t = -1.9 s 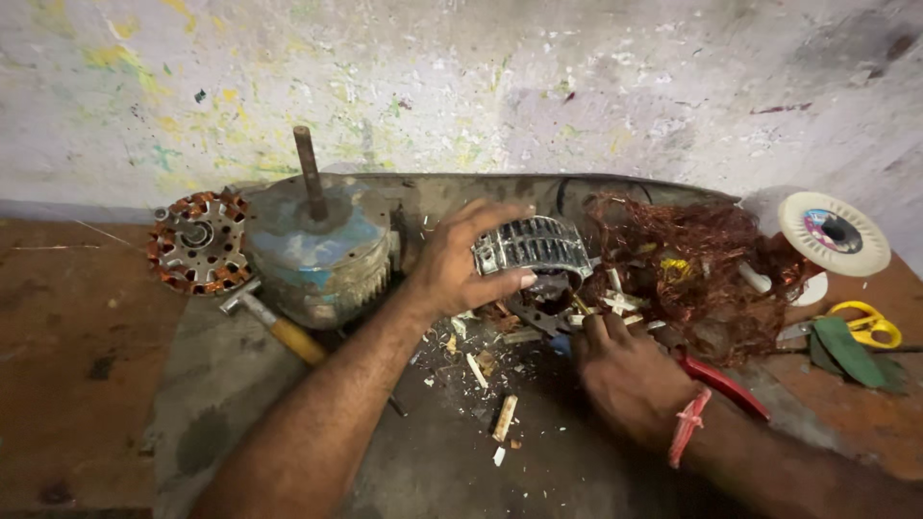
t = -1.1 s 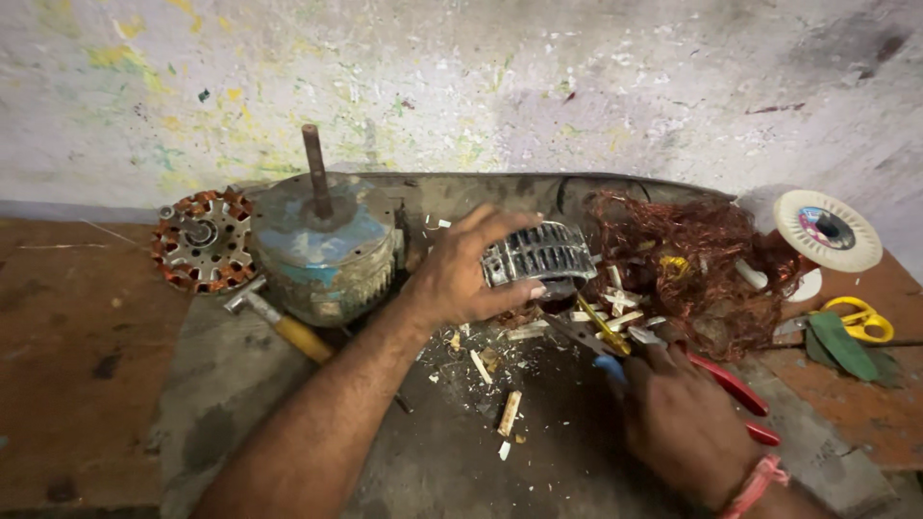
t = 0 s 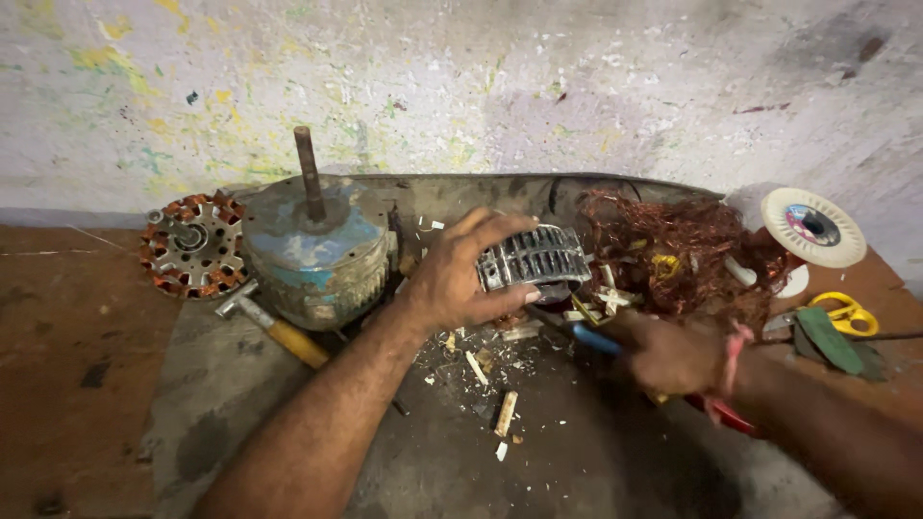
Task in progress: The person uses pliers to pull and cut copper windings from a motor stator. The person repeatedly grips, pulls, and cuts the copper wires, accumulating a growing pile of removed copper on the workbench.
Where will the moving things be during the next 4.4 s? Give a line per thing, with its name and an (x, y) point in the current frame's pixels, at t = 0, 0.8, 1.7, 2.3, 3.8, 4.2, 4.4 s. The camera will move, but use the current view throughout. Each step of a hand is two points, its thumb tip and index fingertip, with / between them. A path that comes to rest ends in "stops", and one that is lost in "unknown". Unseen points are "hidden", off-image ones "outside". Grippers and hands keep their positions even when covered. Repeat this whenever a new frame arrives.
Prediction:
blue-handled pliers: (584, 334) (562, 343) (546, 323) (527, 323) (581, 360) (572, 356) (584, 349)
left hand: (528, 299)/(529, 223) (528, 292)/(525, 219) (522, 284)/(518, 213) (515, 270)/(509, 203) (522, 283)/(526, 218) (522, 284)/(526, 216) (524, 288)/(530, 223)
right hand: (606, 367)/(595, 361) (580, 390)/(581, 377) (544, 361)/(546, 357) (541, 371)/(540, 355) (601, 395)/(604, 374) (603, 394)/(603, 379) (614, 391)/(607, 382)

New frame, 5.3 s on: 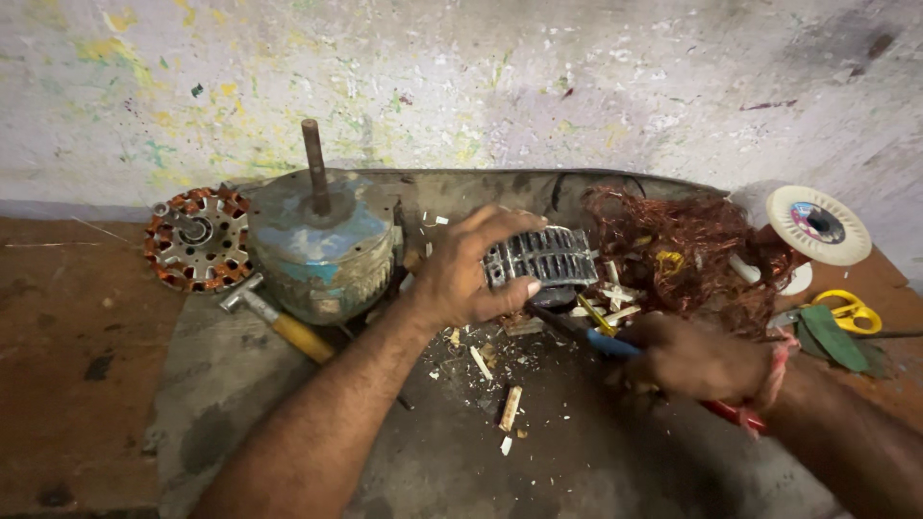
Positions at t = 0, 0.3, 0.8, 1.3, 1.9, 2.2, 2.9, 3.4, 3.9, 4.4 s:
blue-handled pliers: (597, 340) (584, 328) (572, 333) (575, 345) (557, 340) (587, 338) (577, 336) (556, 318) (550, 322) (551, 325)
left hand: (532, 291)/(538, 223) (531, 295)/(537, 228) (540, 297)/(547, 232) (525, 262)/(524, 200) (528, 269)/(530, 207) (520, 267)/(521, 205) (522, 268)/(523, 206) (523, 274)/(529, 211) (529, 261)/(530, 203) (520, 271)/(525, 208)
right hand: (623, 371)/(612, 366) (613, 355)/(626, 361) (592, 356)/(590, 365) (584, 387)/(577, 347) (580, 389)/(580, 357) (608, 352)/(581, 370) (601, 344)/(575, 360) (564, 364)/(566, 317) (538, 343)/(521, 336) (567, 344)/(536, 341)

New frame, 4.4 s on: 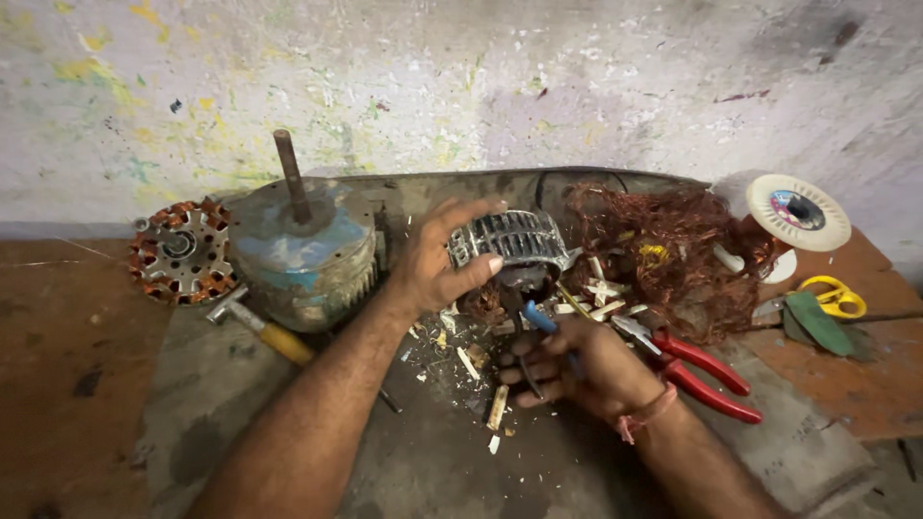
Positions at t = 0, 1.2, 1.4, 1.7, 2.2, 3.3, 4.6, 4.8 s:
blue-handled pliers: (531, 323) (520, 314) (519, 317) (526, 312) (557, 324) (508, 308) (519, 321) (522, 319)
right hand: (546, 341)/(517, 340) (546, 352)/(550, 322) (534, 361)/(538, 323) (530, 348)/(514, 340) (577, 350)/(548, 361) (523, 347)/(533, 316) (547, 374)/(552, 344) (545, 360)/(547, 324)

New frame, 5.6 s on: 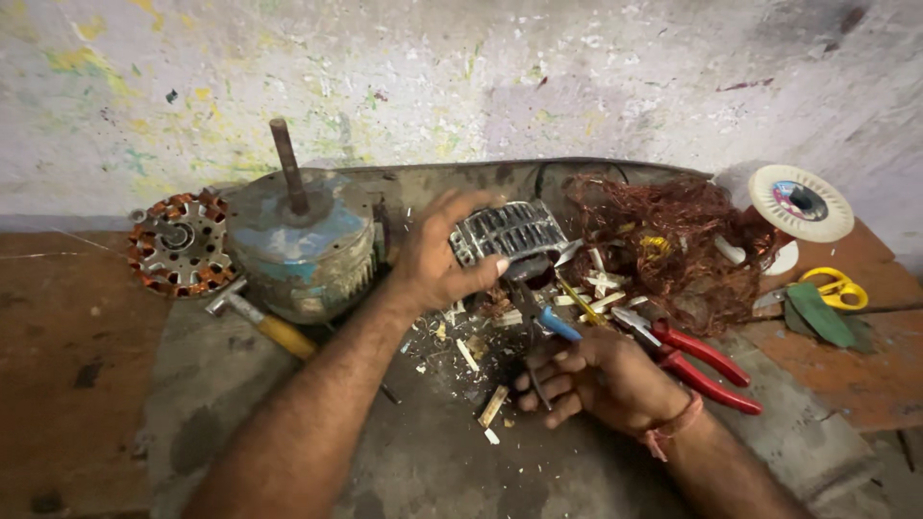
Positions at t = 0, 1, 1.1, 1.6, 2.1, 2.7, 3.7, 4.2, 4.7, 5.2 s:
blue-handled pliers: (545, 327) (565, 361) (587, 343) (571, 327) (568, 319) (540, 338) (528, 316) (513, 312) (514, 306) (541, 328)
left hand: (500, 269)/(496, 201) (498, 271)/(501, 203) (503, 276)/(506, 205) (505, 286)/(512, 212) (504, 279)/(506, 209) (494, 275)/(500, 208) (498, 266)/(502, 200) (499, 269)/(505, 205) (494, 263)/(500, 199) (491, 265)/(495, 201)
right hand: (564, 356)/(537, 360) (593, 424)/(555, 396) (612, 410)/(581, 373) (579, 355)/(600, 354) (591, 353)/(583, 330) (582, 386)/(561, 331) (547, 333)/(515, 337) (532, 365)/(533, 318) (516, 345)/(517, 333) (559, 346)/(526, 351)

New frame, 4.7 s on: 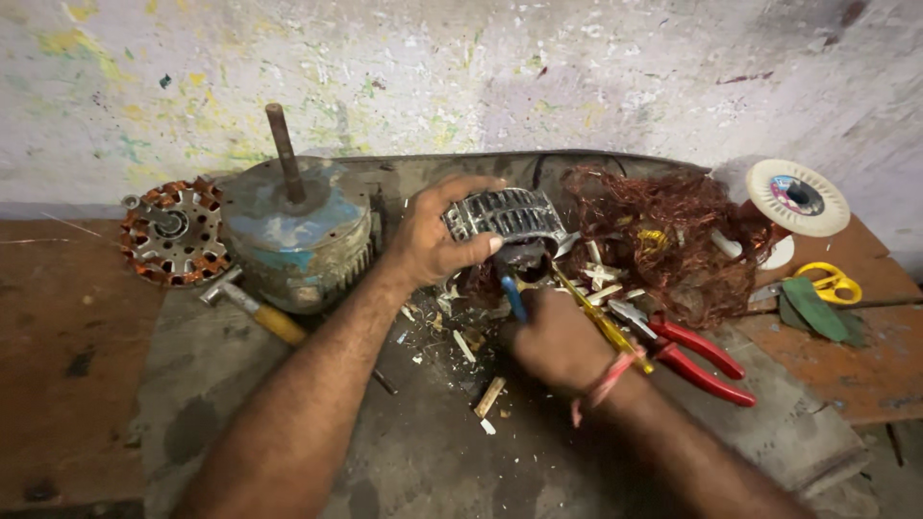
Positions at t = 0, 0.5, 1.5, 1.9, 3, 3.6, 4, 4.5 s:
finned metal motor stator: (505, 235) (502, 232) (498, 232) (497, 232) (501, 230) (501, 233) (486, 237) (497, 229)
blue-handled pliers: (512, 294) (539, 316) (522, 304) (528, 296) (517, 303) (577, 369) (572, 316) (548, 363)
left hand: (493, 250)/(499, 186) (490, 252)/(494, 188) (484, 245)/(491, 189) (484, 248)/(489, 189) (493, 248)/(495, 184) (494, 252)/(494, 186) (470, 212)/(470, 173) (476, 204)/(461, 183)
right hand: (514, 333)/(514, 322) (556, 333)/(523, 339) (538, 352)/(541, 316) (527, 327)/(524, 319) (518, 358)/(516, 331) (598, 402)/(567, 374) (594, 313)/(628, 285) (479, 309)/(482, 256)

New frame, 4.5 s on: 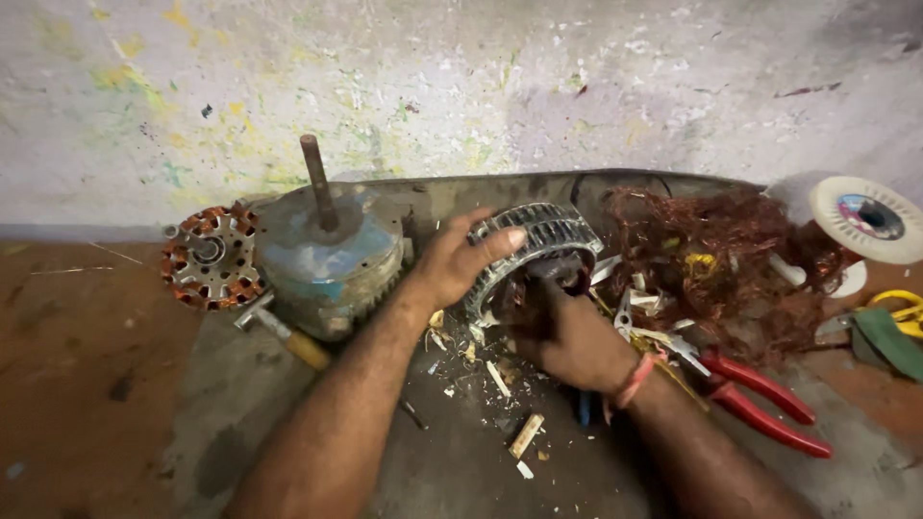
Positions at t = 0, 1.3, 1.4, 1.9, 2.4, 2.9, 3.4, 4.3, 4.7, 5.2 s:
right hand: (514, 343)/(517, 287) (529, 312)/(547, 281) (541, 301)/(580, 261) (518, 311)/(605, 225) (524, 306)/(612, 215) (520, 310)/(606, 216) (523, 299)/(615, 220) (528, 297)/(604, 213) (532, 294)/(600, 215) (528, 292)/(596, 216)

